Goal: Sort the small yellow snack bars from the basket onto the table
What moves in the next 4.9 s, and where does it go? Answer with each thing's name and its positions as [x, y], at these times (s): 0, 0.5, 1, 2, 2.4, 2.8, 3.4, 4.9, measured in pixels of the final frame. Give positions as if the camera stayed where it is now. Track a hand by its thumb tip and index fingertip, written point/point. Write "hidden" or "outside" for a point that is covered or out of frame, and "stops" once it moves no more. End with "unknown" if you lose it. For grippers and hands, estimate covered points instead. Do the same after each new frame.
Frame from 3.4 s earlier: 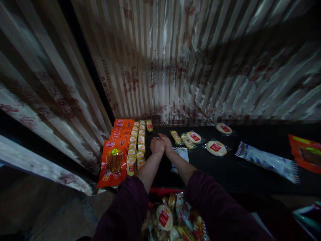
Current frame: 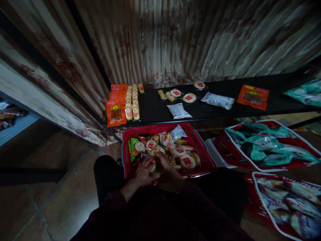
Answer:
small yellow snack bar: hidden hidden [153, 149] [153, 152] [153, 153] [154, 152] [152, 150] [150, 142]
left hand: [158, 176]/[156, 164] [142, 184]/[149, 171] [149, 145]/[151, 148] [154, 150]/[149, 143] [152, 148]/[148, 146] [152, 148]/[148, 147] [151, 149]/[149, 149] [149, 144]/[148, 143]

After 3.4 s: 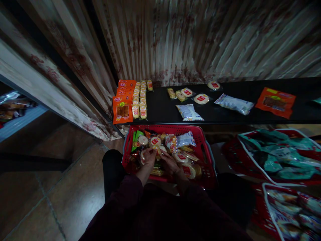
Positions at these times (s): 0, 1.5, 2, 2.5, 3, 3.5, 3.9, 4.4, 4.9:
small yellow snack bar: [157, 151] [155, 142] [155, 138] [156, 141] [155, 140] [158, 139] stops
left hand: [156, 150]/[154, 149] [154, 145]/[153, 143] [156, 138]/[156, 138] [155, 138]/[156, 138] [154, 136]/[156, 138] [154, 137]/[156, 137] [157, 141]/[158, 137] stops
right hand: [160, 155]/[159, 152] [155, 148]/[156, 145] [159, 144]/[156, 142] [157, 143]/[155, 140] [157, 144]/[154, 139] [156, 144]/[159, 139] [161, 143]/[163, 140] stops

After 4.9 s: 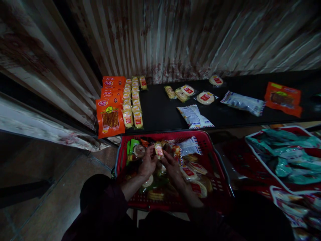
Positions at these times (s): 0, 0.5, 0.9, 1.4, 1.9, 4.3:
small yellow snack bar: [159, 151] [161, 147] [161, 136] [160, 123] [157, 112] [145, 87]
left hand: [157, 156]/[155, 147] [158, 154]/[159, 145] [158, 143]/[158, 135] [157, 128]/[157, 124] [155, 120]/[157, 114] [148, 91]/[150, 90]
right hand: [161, 156]/[161, 150] [163, 155]/[163, 148] [163, 145]/[163, 138] [164, 130]/[163, 124] [161, 120]/[158, 114] [148, 94]/[147, 92]

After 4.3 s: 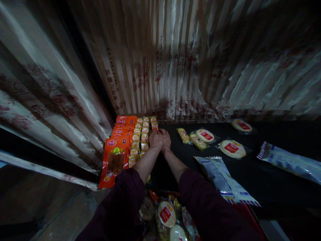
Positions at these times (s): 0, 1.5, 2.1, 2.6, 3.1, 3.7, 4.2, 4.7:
white and blue snack packet: [221, 228] [221, 228] [221, 228] [221, 228] [221, 228] [221, 228] [221, 228] [199, 215]
right hand: [158, 135]/[157, 132] [154, 136]/[153, 131] [152, 136]/[149, 130] [156, 134]/[156, 129] [157, 143]/[154, 140] [175, 217]/[169, 214] unknown

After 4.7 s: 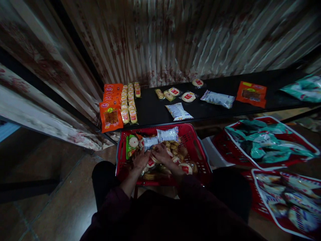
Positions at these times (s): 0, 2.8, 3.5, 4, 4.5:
white and blue snack packet: [168, 135] [150, 147] [140, 149] [137, 148] [137, 148]
left hand: [149, 151]/[144, 148] [132, 146]/[131, 145] [150, 156]/[150, 152] [143, 151]/[142, 150] [146, 151]/[145, 148]
right hand: [154, 151]/[153, 148] [156, 161]/[155, 160] [146, 150]/[144, 141] [148, 144]/[144, 142] [154, 151]/[152, 149]

